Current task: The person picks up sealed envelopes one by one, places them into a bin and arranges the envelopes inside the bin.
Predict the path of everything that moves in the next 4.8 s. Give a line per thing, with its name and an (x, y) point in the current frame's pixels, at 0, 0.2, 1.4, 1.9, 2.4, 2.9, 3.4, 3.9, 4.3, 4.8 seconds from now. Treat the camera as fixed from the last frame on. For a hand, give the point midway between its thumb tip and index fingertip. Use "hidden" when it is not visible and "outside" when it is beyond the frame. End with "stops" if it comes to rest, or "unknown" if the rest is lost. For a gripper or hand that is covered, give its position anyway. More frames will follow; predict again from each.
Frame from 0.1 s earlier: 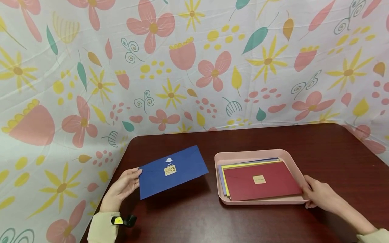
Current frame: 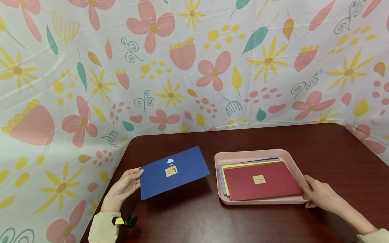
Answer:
dark blue envelope: (173, 173) (175, 174) (196, 173) (206, 173) (215, 173) (221, 172) (230, 173) (237, 173) (242, 174) (247, 174)
left hand: (146, 173) (148, 173) (170, 166) (179, 168) (188, 166) (194, 163) (201, 163) (209, 161) (213, 162) (218, 163)

